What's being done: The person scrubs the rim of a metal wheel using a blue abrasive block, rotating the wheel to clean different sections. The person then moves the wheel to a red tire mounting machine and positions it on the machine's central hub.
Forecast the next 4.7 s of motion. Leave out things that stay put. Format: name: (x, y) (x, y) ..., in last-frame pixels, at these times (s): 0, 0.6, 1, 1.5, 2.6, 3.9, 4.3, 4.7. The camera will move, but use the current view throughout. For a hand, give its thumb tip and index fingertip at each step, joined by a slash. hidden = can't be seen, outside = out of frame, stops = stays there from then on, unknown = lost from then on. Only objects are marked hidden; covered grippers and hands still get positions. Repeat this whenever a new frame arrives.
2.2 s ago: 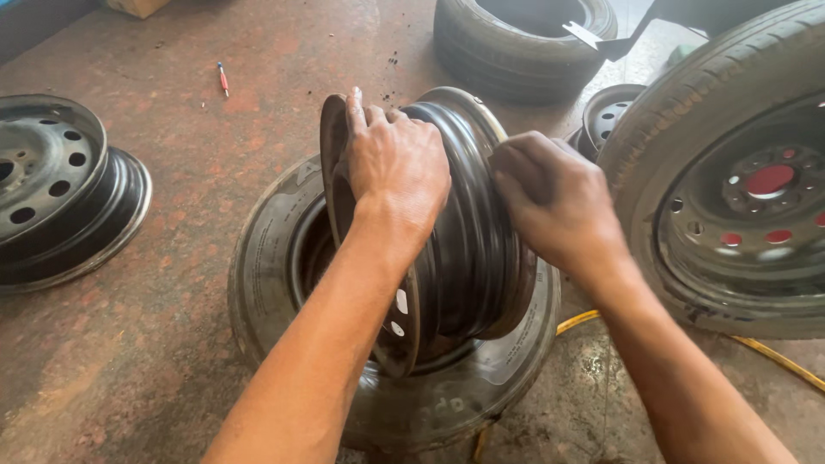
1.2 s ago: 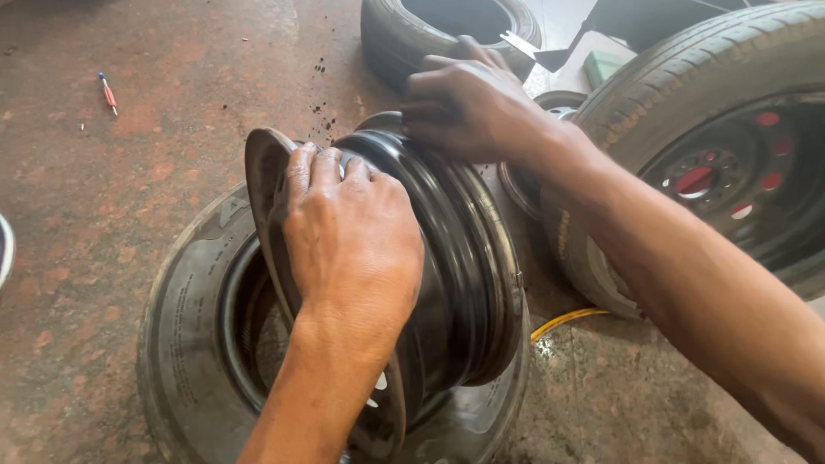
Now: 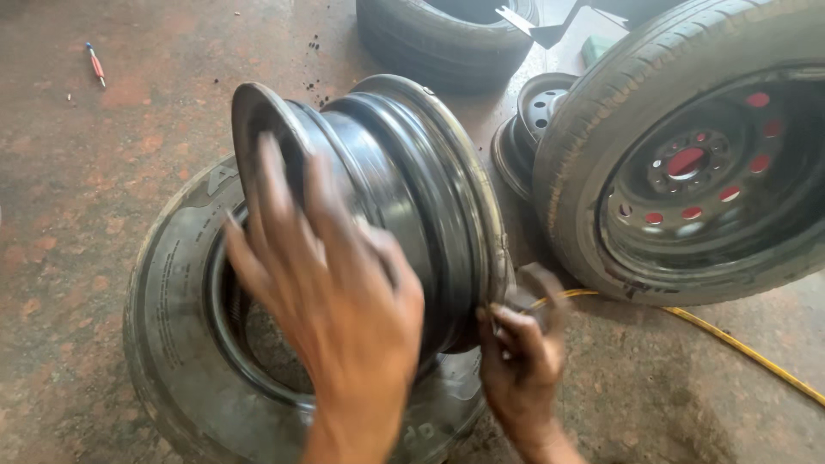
black steel wheel rim: (374, 219) (382, 258) (384, 261) (385, 294) (370, 240) (353, 251) (360, 244) (366, 242)
blue and brown abrasive sandpaper: (513, 307) (476, 207) (476, 108) (467, 144) (512, 175) (441, 105) (430, 81) (448, 101)
left hand: (359, 233)/(318, 167) (348, 231)/(321, 243) (350, 236)/(314, 164) (346, 250)/(301, 181) (352, 254)/(280, 199) (333, 231)/(295, 222) (351, 242)/(288, 174) (361, 245)/(304, 178)
right hand: (478, 315)/(491, 308) (454, 203)/(473, 200) (449, 162)/(463, 148) (450, 208)/(447, 191) (459, 204)/(472, 191) (420, 138)/(432, 127) (418, 137)/(436, 131) (433, 135)/(442, 116)

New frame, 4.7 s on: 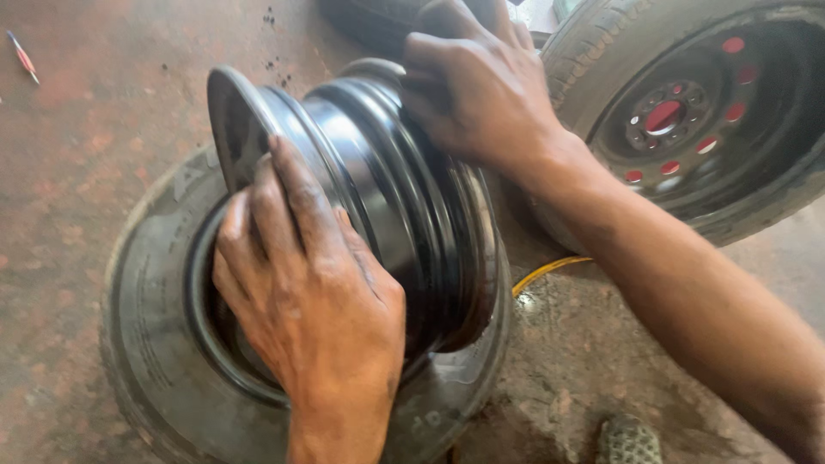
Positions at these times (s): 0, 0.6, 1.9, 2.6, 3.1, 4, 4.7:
black steel wheel rim: (358, 213) (344, 210) (345, 209) (357, 226) (353, 235) (385, 232) (400, 201)
blue and brown abrasive sandpaper: (432, 58) (511, 196) (531, 202) (519, 169) (515, 179) (436, 31) (541, 90)
left hand: (352, 217)/(285, 143) (344, 210)/(266, 129) (359, 247)/(280, 181) (339, 212)/(298, 214) (326, 199)/(279, 67) (337, 207)/(294, 81) (358, 172)/(330, 95)
right hand: (417, 97)/(426, 76) (477, 217)/(489, 208) (475, 231)/(486, 213) (473, 187)/(492, 189) (464, 220)/(497, 220) (421, 92)/(420, 88) (541, 63)/(528, 57)

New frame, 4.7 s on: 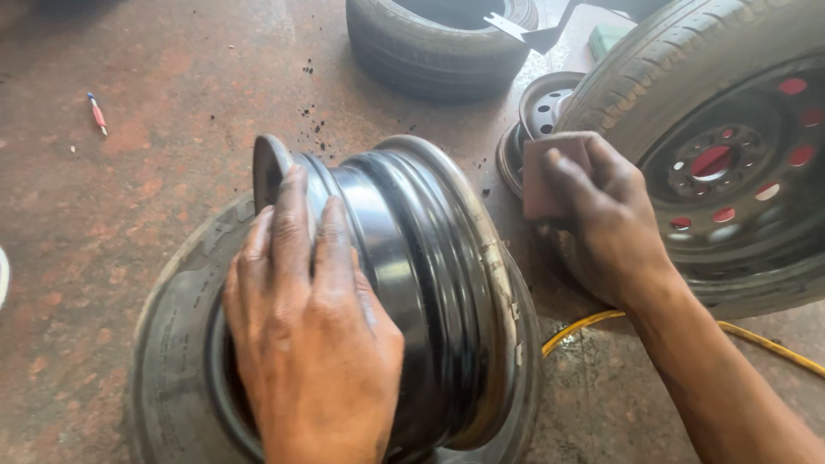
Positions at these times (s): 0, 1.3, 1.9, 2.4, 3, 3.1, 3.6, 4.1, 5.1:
black steel wheel rim: (387, 296) (368, 302) (364, 290) (364, 292) (358, 296) (356, 296) (350, 295) (354, 308) (353, 316)
blue and brown abrasive sandpaper: (552, 178) hidden (485, 292) (530, 281) (525, 322) (525, 320) (513, 303) (507, 266) (501, 182)
left hand: (349, 267)/(328, 197) (348, 266)/(318, 183) (349, 264)/(316, 180) (349, 263)/(317, 176) (343, 257)/(309, 176) (345, 254)/(312, 175) (340, 264)/(310, 177) (345, 268)/(314, 184) (349, 273)/(314, 183)
right hand: (550, 154)/(540, 143) (407, 227)/(418, 154) (442, 368)/(475, 249) (462, 342)/(485, 250) (486, 306)/(525, 270) (488, 295)/(530, 260) (483, 297)/(505, 281) (475, 248)/(512, 216) (473, 195)/(497, 167)

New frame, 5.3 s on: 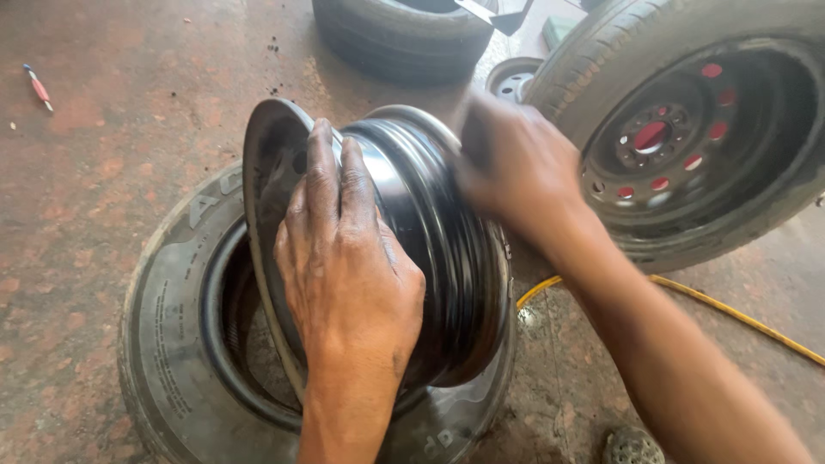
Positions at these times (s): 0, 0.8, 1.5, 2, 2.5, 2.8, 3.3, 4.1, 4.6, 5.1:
black steel wheel rim: (376, 255) (391, 233) (405, 244) (402, 224) (331, 237) (325, 241) (327, 244) (326, 238) (286, 268) (234, 173)
blue and brown abrasive sandpaper: (480, 142) (514, 199) (471, 110) (534, 306) (481, 273) (435, 214) (455, 227) (447, 162) (364, 145) (409, 181)
left hand: (376, 217)/(343, 142) (384, 210)/(346, 126) (398, 208)/(360, 124) (399, 310)/(370, 328) (327, 259)/(335, 294) (334, 263)/(331, 286) (337, 260)/(334, 283) (359, 281)/(368, 336) (320, 268)/(240, 238) (271, 177)/(154, 119)
right hand: (461, 151)/(480, 137) (482, 176)/(511, 170) (456, 127)/(485, 99) (499, 278)/(525, 280) (454, 237)/(470, 189) (428, 197)/(432, 146) (440, 219)/(447, 180) (434, 173)/(457, 152) (349, 152)/(360, 127) (387, 185)/(403, 148)

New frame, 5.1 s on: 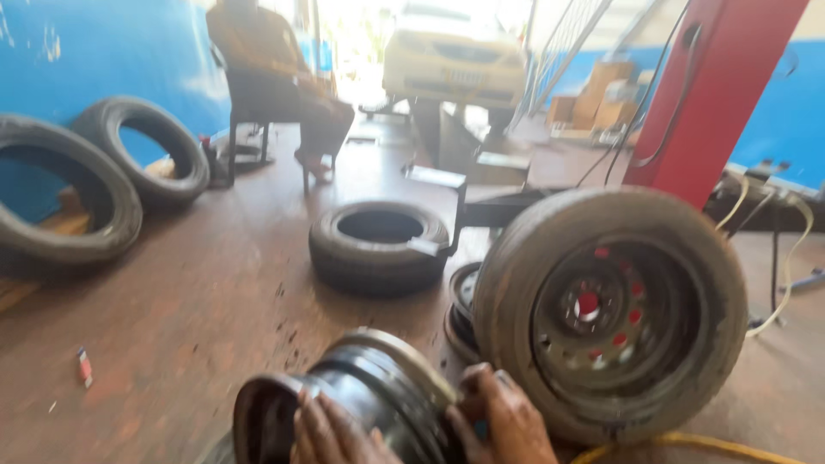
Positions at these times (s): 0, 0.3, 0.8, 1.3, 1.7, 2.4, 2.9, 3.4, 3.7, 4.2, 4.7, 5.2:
black steel wheel rim: (355, 412) outside (434, 456) (444, 459) (439, 449) (430, 446) (438, 453) (438, 458) (424, 458) outside outside outside
blue and brown abrasive sandpaper: (474, 412) (488, 433) (507, 378) (485, 352) (520, 379) outside (606, 450) (517, 390) (534, 439) (441, 341) (615, 435) (515, 388)
left hand: (376, 414)/(316, 378) (405, 449)/(362, 407) (448, 431)/(424, 377) (451, 443)/(432, 382) (450, 442)/(433, 384) (447, 441)/(431, 381) outside (462, 445)/outside (458, 457)/outside outside outside outside
right hand: (457, 416)/(468, 384) (462, 428)/(472, 419) (486, 376)/(501, 363) (479, 366)/(490, 353) (504, 387)/(516, 380) outside (567, 427)/(586, 427) (503, 388)/(515, 371) (515, 420)/(525, 417) (437, 345)/(441, 338) (578, 409)/(582, 412) (501, 368)/(503, 383)

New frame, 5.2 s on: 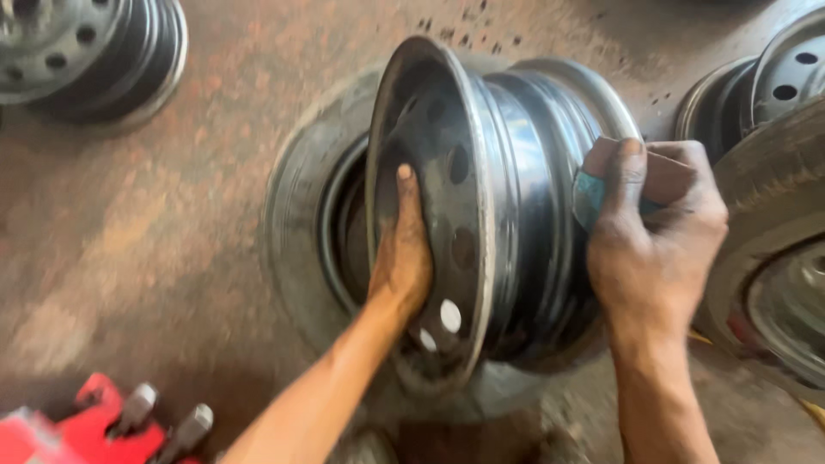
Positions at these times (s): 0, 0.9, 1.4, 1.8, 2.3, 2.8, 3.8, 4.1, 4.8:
black steel wheel rim: (490, 217) (334, 393) hidden hidden hidden hidden hidden hidden hidden
blue and brown abrasive sandpaper: (625, 178) hidden hidden hidden hidden hidden hidden outside hidden
left hand: (399, 173)/(416, 178) outside unknown
right hand: (626, 139)/(614, 161) (510, 156)/(483, 174) unknown

